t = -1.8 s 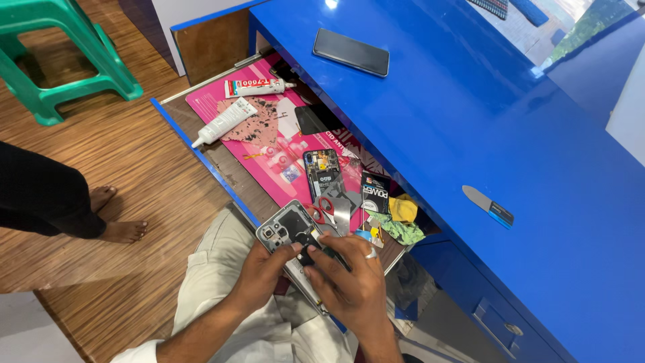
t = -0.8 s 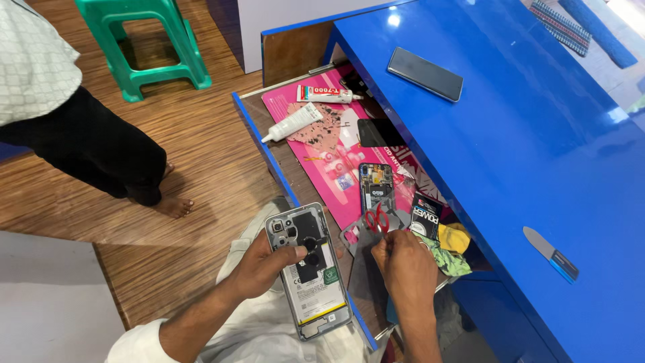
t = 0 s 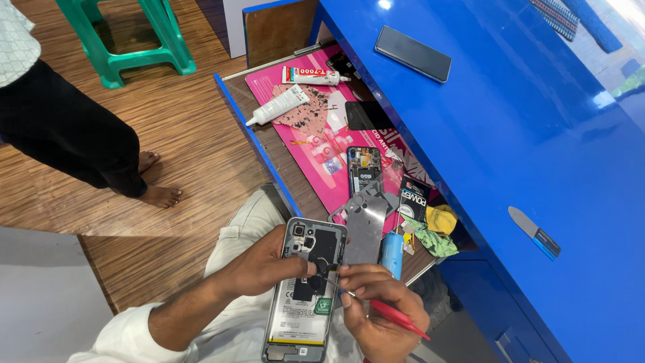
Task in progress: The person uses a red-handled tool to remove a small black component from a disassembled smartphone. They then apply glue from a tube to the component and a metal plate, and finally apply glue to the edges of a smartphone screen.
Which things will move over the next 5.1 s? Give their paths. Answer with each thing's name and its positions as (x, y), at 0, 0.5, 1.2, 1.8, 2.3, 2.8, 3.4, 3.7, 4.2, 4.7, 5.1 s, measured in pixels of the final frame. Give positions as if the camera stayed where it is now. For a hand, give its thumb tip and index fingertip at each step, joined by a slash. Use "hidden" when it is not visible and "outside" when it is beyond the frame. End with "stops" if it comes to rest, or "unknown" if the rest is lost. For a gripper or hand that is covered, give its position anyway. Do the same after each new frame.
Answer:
red-handled scissors: (383, 309) (378, 309) (365, 311) (371, 321) (364, 320) (367, 321) (363, 320) (358, 320) (357, 316) (360, 317) (362, 314)
left hand: (311, 269)/(329, 244) (309, 272)/(321, 265) (310, 276)/(324, 260) (314, 279)/(328, 268) (310, 275)/(323, 261) (310, 276)/(326, 256) (308, 275)/(329, 252) (308, 270)/(333, 246) (313, 267)/(338, 251) stops
right hand: (346, 294)/(360, 295) (339, 293)/(356, 295) (330, 295)/(351, 295) (337, 297)/(357, 299) (328, 297)/(350, 300) (333, 295)/(354, 301) (331, 296)/(350, 300) (325, 295)/(346, 301) (329, 291)/(344, 296) (329, 295)/(349, 298) (328, 290)/(349, 292)

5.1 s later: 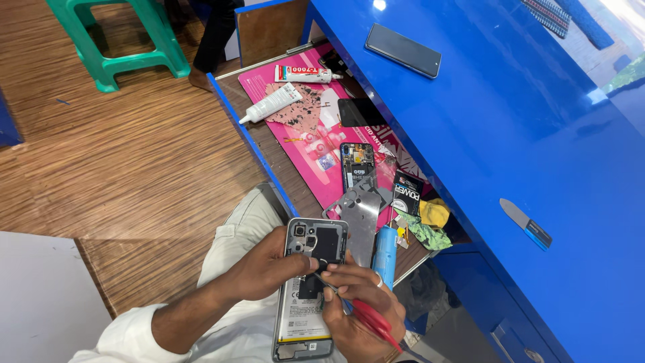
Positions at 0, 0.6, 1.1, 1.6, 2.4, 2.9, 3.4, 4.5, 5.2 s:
left hand: (312, 264)/(334, 253) (310, 260)/(329, 250) (302, 285)/(335, 258) (307, 286)/(326, 261) (309, 289)/(329, 269) (309, 289)/(325, 270) (311, 283)/(325, 270) (308, 286)/(323, 265) (309, 292)/(326, 276)

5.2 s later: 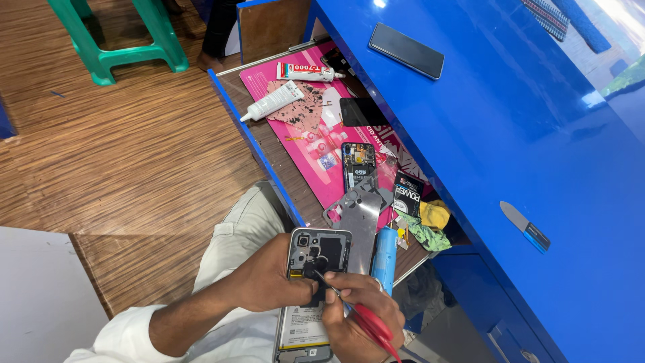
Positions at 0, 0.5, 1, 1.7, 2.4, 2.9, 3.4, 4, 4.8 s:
red-handled scissors: (360, 313) (428, 329) (350, 320) (409, 307) (404, 304) (361, 313) (355, 316) (346, 322) (346, 324)
left hand: (310, 291)/(327, 275) (310, 289)/(321, 278) (315, 295)/(327, 284) (307, 282)/(323, 261) (313, 271)/(325, 262) (316, 272)/(320, 270) (312, 272)/(321, 271) (312, 272)/(323, 267) (314, 276)/(321, 273)
right hand: (327, 288)/(349, 291) (394, 307)/(388, 299) (321, 288)/(325, 272) (394, 274)/(392, 271) (378, 275)/(368, 273) (332, 286)/(346, 284) (322, 289)/(336, 290) (319, 284)/(331, 287) (318, 290)/(331, 293)

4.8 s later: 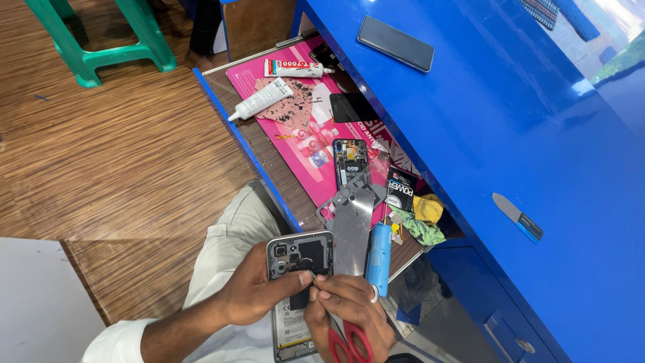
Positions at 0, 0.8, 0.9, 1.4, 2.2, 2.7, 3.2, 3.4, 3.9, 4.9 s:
opened silver smartphone with white battery: (302, 297) (302, 299) (304, 300) (307, 309) (306, 310) (298, 316) (300, 314) (301, 305) (304, 300) (302, 299)
red-handled scissors: (341, 325) (346, 328) (346, 329) (347, 321) (363, 328) (369, 330) (371, 351) (362, 352) (365, 336) (355, 333)
small black camera lens component: (305, 268) (307, 271) (307, 271) (310, 284) (311, 282) (310, 291) (312, 294) (314, 287) stops
left hand: (308, 277)/(315, 273) (308, 282)/(318, 276) (308, 282)/(319, 277) (317, 294)/(318, 297) (309, 293)/(322, 284) (311, 305)/(320, 298) (319, 309)/(329, 298) (320, 292)/(326, 286) (317, 280)/(323, 273) (312, 285)/(318, 278)
right hand: (312, 290)/(325, 294) (316, 288)/(329, 294) (316, 291)/(329, 296) (318, 295)/(333, 296) (321, 297)/(339, 302) (327, 302)/(343, 305) (326, 310)/(339, 313) (323, 307)/(338, 312) (331, 300)/(346, 305) (323, 295)/(340, 301)

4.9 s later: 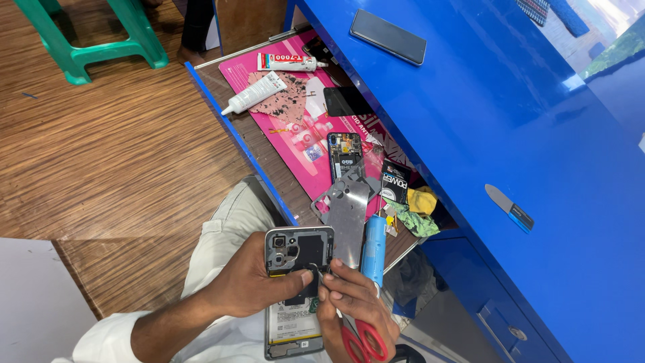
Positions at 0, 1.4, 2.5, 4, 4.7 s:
opened silver smartphone with white battery: (298, 292) (301, 298) (298, 300) (292, 314) (289, 312)
red-handled scissors: (351, 325) (358, 332) (355, 332) (380, 331) (369, 334)
small black camera lens component: (309, 277) (312, 284) (310, 288) (312, 304) (308, 299)
left hand: (308, 279)/(314, 272) (309, 284)/(317, 277) (308, 289)/(320, 273) (309, 308)/(317, 303) (306, 306)/(301, 302)
right hand: (319, 289)/(335, 294) (325, 297)/(344, 307) (318, 291)/(335, 299) (329, 307)/(347, 311) (320, 304)/(336, 307)

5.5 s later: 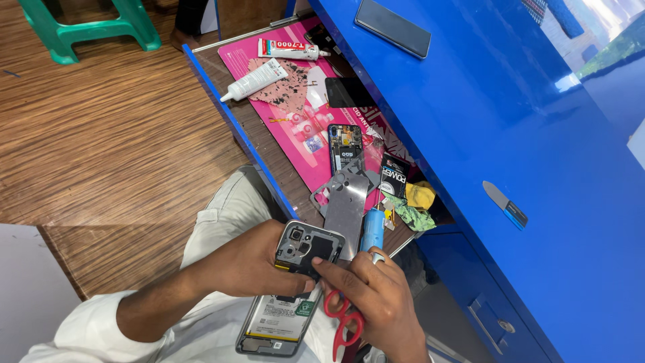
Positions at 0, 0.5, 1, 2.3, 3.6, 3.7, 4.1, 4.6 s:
opened silver smartphone with white battery: (291, 288) (293, 287) (296, 261) (300, 198) (308, 152) stops
red-handled scissors: (342, 311) (316, 312) (381, 216) (358, 196) stops
small black camera lens component: (305, 270) (308, 271) hidden (324, 195) (364, 228) (362, 229) stops
left hand: (309, 289)/(315, 274) (305, 288)/(305, 274) (312, 248)/(312, 245) (291, 189)/(302, 178) (350, 227)/(352, 226) (349, 228)/(350, 228) (344, 229)/(346, 232) (343, 235)/(344, 235)
right hand: (325, 289)/(320, 260) (328, 295)/(320, 267) (369, 205)/(385, 220) (318, 209)/(337, 190) (355, 242)/(384, 225) (353, 243)/(381, 226) (352, 251)/(372, 224) (353, 251)/(373, 225)

